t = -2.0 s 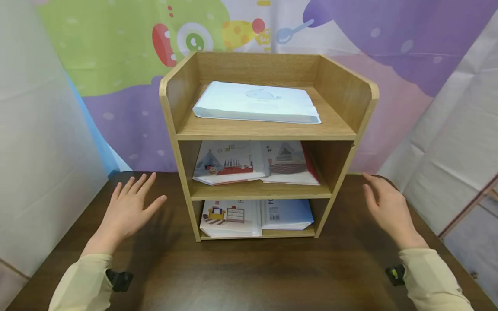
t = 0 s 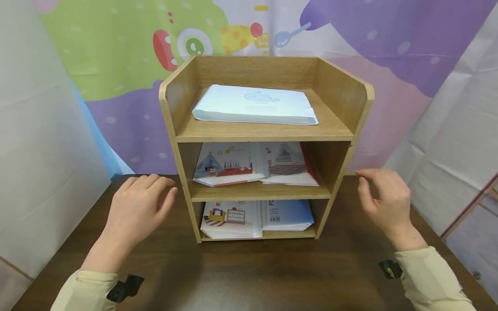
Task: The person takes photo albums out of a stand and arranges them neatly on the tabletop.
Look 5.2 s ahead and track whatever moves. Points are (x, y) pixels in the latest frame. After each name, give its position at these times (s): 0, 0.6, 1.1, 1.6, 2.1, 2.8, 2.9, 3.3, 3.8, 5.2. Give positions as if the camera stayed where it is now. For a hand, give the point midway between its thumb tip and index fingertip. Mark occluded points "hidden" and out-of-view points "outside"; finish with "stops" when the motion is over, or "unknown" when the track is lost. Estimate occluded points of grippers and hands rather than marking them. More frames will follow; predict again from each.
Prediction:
left hand: (174, 184) (181, 182) (190, 179) (198, 169) (207, 154) (220, 139) (221, 136) (225, 128) (227, 125) (225, 130)
right hand: (352, 173) (346, 168) (335, 162) (323, 156) (316, 146) (307, 131) (308, 129) (307, 124) (301, 120) (302, 125)

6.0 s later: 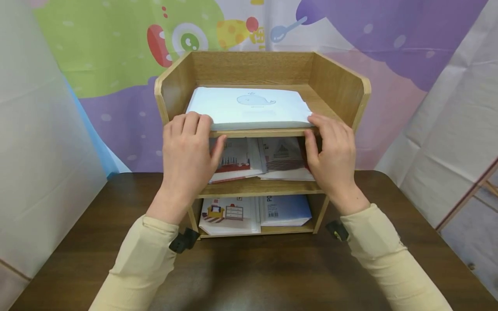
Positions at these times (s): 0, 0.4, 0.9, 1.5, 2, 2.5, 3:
left hand: (215, 132) (210, 131) (207, 133) (199, 130) (192, 128) (192, 130) unknown
right hand: (303, 124) (306, 126) (302, 130) (309, 132) stops

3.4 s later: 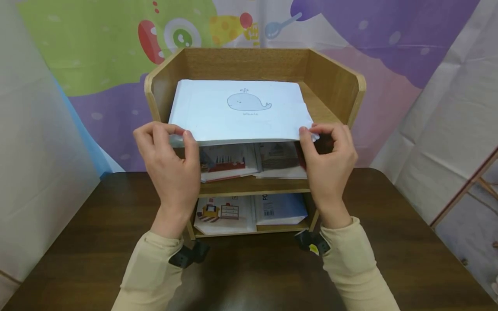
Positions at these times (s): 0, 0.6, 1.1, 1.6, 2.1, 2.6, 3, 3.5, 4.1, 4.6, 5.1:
light blue whale photo album: (241, 111) (240, 111) (240, 112) (240, 116) (239, 118) (239, 120) (237, 124) (234, 131) (228, 142) (223, 152) (216, 158)
left hand: (184, 133) (181, 133) (180, 137) (182, 144) (180, 149) (179, 151) (182, 155) (183, 157) (179, 166) (175, 172) (169, 176)
right hand: (302, 131) (303, 131) (306, 134) (304, 139) (300, 143) (297, 147) (295, 152) (291, 158) (284, 166) (279, 174) (273, 178)

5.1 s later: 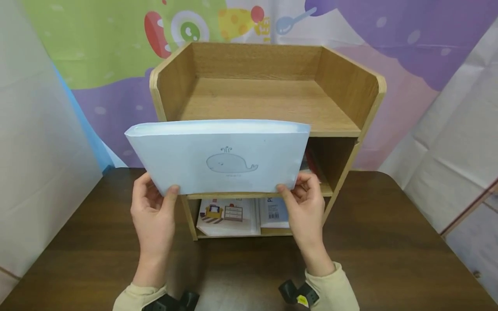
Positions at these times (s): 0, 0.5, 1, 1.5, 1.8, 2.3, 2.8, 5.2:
light blue whale photo album: (222, 158) (214, 161) (203, 164) (192, 170) (184, 175) (175, 182) (164, 186) (132, 210)
left hand: (172, 176) (167, 175) (160, 177) (153, 183) (147, 184) (139, 185) (133, 189) unknown
right hand: (280, 181) (274, 186) (262, 193) (252, 200) (243, 206) (230, 214) (220, 218) (173, 228)

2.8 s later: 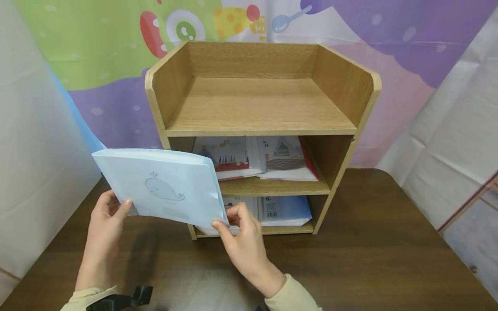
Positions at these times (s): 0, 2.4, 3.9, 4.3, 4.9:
light blue whale photo album: (162, 187) (129, 210) (136, 224) (136, 228) (138, 233)
right hand: (217, 218) (171, 228) (173, 237) (173, 241) (172, 244)

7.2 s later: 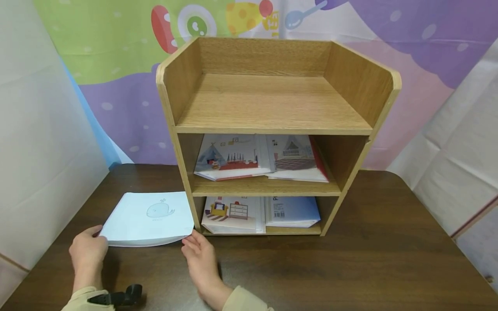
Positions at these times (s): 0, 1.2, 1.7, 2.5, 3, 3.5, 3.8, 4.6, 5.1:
light blue whale photo album: (149, 218) (152, 212) (152, 213) (154, 205) (156, 200) (158, 196) stops
right hand: (188, 234) (186, 236) (183, 238) (182, 230) (179, 225) (178, 219) (177, 217) (174, 224) (182, 226)

